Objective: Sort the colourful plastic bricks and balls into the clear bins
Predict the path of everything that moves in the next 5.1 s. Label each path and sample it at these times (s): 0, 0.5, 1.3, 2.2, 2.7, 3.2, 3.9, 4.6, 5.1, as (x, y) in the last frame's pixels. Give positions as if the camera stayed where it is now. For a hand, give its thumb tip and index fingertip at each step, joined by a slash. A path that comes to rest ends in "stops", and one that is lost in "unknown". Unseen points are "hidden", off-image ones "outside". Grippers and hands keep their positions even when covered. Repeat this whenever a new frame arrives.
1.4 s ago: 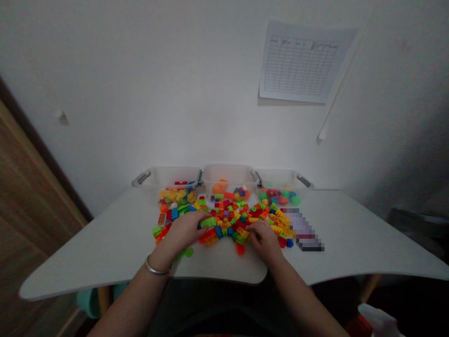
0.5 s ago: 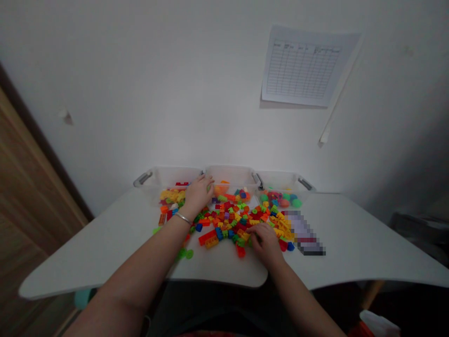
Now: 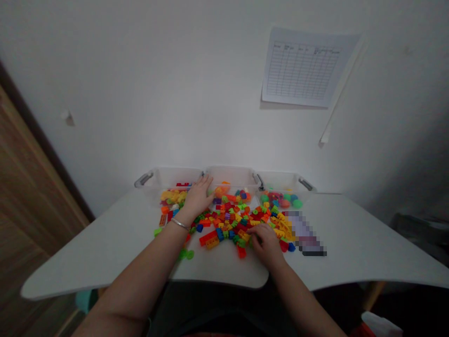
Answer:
long orange brick: (208, 238) (208, 238) (209, 236) (212, 192) (215, 179) hidden hidden hidden hidden
left hand: (213, 192)/(212, 178) (208, 228)/(211, 223) (202, 240)/(204, 237) (209, 197)/(210, 193) (211, 182)/(213, 176) (213, 190)/(214, 181) (234, 249)/(232, 227) (221, 243)/(220, 225) (220, 242)/(223, 226)
right hand: (254, 234)/(247, 235) (254, 234)/(247, 236) (254, 234)/(247, 235) (254, 234)/(248, 235) (255, 234)/(248, 235) (255, 235)/(249, 235) (261, 236)/(259, 244) (248, 238)/(249, 227) (248, 240)/(248, 228)

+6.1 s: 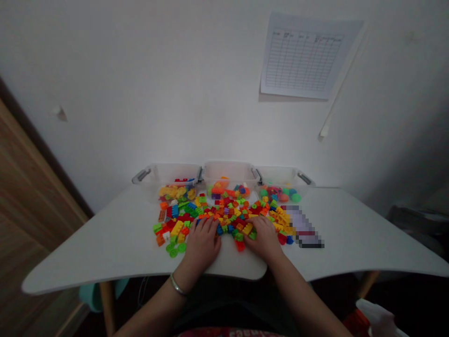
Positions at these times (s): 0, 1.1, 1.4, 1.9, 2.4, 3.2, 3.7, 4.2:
long yellow brick: (248, 228) (254, 217) (257, 214) (265, 180) (251, 174) (243, 187) stops
right hand: (246, 233)/(246, 222) (251, 219)/(255, 208) (257, 213)/(263, 203) (274, 176)/(270, 177) (250, 173)/(253, 175) (246, 179)/(244, 175) (256, 195)/(254, 189) (244, 210)/(242, 201)

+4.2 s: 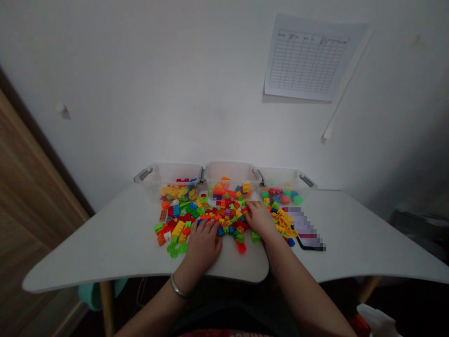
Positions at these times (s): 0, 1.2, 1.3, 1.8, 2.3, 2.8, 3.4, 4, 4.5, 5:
small light green brick: hidden hidden hidden hidden (244, 204) (256, 181) hidden hidden hidden hidden
right hand: (246, 212)/(244, 202) (252, 206)/(251, 201) (253, 208)/(252, 202) (252, 211)/(252, 209) (243, 205)/(245, 201) (257, 184)/(257, 178) (255, 180)/(253, 181) (253, 182)/(248, 181) (238, 206)/(235, 200) (237, 207)/(236, 202)

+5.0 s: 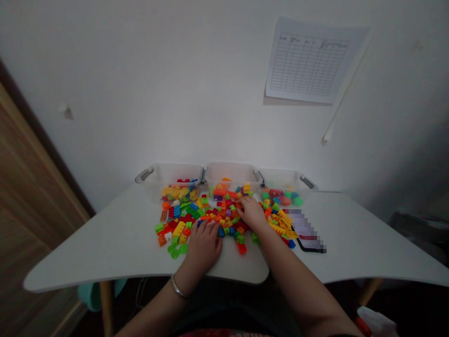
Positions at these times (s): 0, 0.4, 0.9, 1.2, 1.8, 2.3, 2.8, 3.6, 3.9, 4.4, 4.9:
small orange brick: (239, 206) (248, 197) (260, 177) hidden hidden hidden hidden hidden hidden hidden hidden
small red brick: hidden hidden hidden hidden hidden hidden (229, 204) (233, 203) (245, 182) (239, 176) hidden
right hand: (238, 208)/(236, 203) (247, 199)/(243, 192) (254, 177)/(252, 175) (254, 178)/(253, 177) (255, 178)/(253, 177) (235, 194)/(229, 191) (229, 206)/(224, 199) (230, 205)/(227, 203) (244, 187)/(243, 188) (240, 176)/(240, 178) (241, 178)/(240, 180)

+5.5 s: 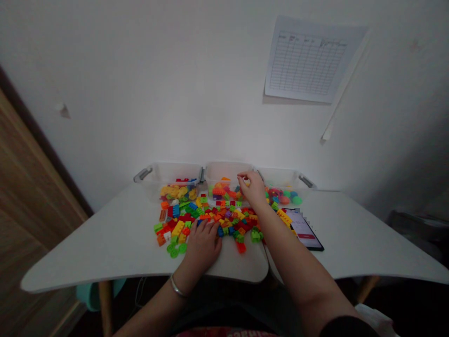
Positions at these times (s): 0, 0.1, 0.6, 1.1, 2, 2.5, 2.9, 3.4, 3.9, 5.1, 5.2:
small purple brick: (228, 214) (228, 214) (228, 214) (231, 214) (242, 175) hidden hidden hidden hidden hidden hidden
small orange brick: hidden hidden hidden hidden hidden hidden hidden hidden (237, 216) (255, 175) (252, 175)
right hand: (240, 178)/(237, 177) (236, 185)/(232, 184) (229, 216)/(229, 210) (227, 216)/(228, 211) (245, 180)/(236, 172) (241, 185)/(231, 180) (241, 188)/(231, 180) (236, 192)/(231, 181) (235, 219)/(233, 211) (256, 178)/(254, 177) (254, 177)/(252, 176)

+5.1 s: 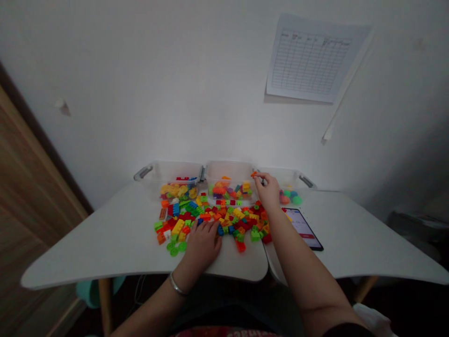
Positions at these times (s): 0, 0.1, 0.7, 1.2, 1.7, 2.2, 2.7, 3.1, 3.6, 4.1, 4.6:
small lime green brick: hidden hidden hidden hidden hidden (232, 211) (233, 211) (235, 207) (256, 177) (254, 176) hidden
right hand: (256, 177)/(254, 176) (254, 177)/(251, 176) (241, 187)/(240, 180) (243, 187)/(242, 180) (234, 210)/(231, 206) (231, 215)/(229, 206) (232, 214)/(229, 207) (234, 212)/(231, 203) (255, 179)/(253, 175) (253, 180)/(250, 176) (253, 180)/(248, 177)

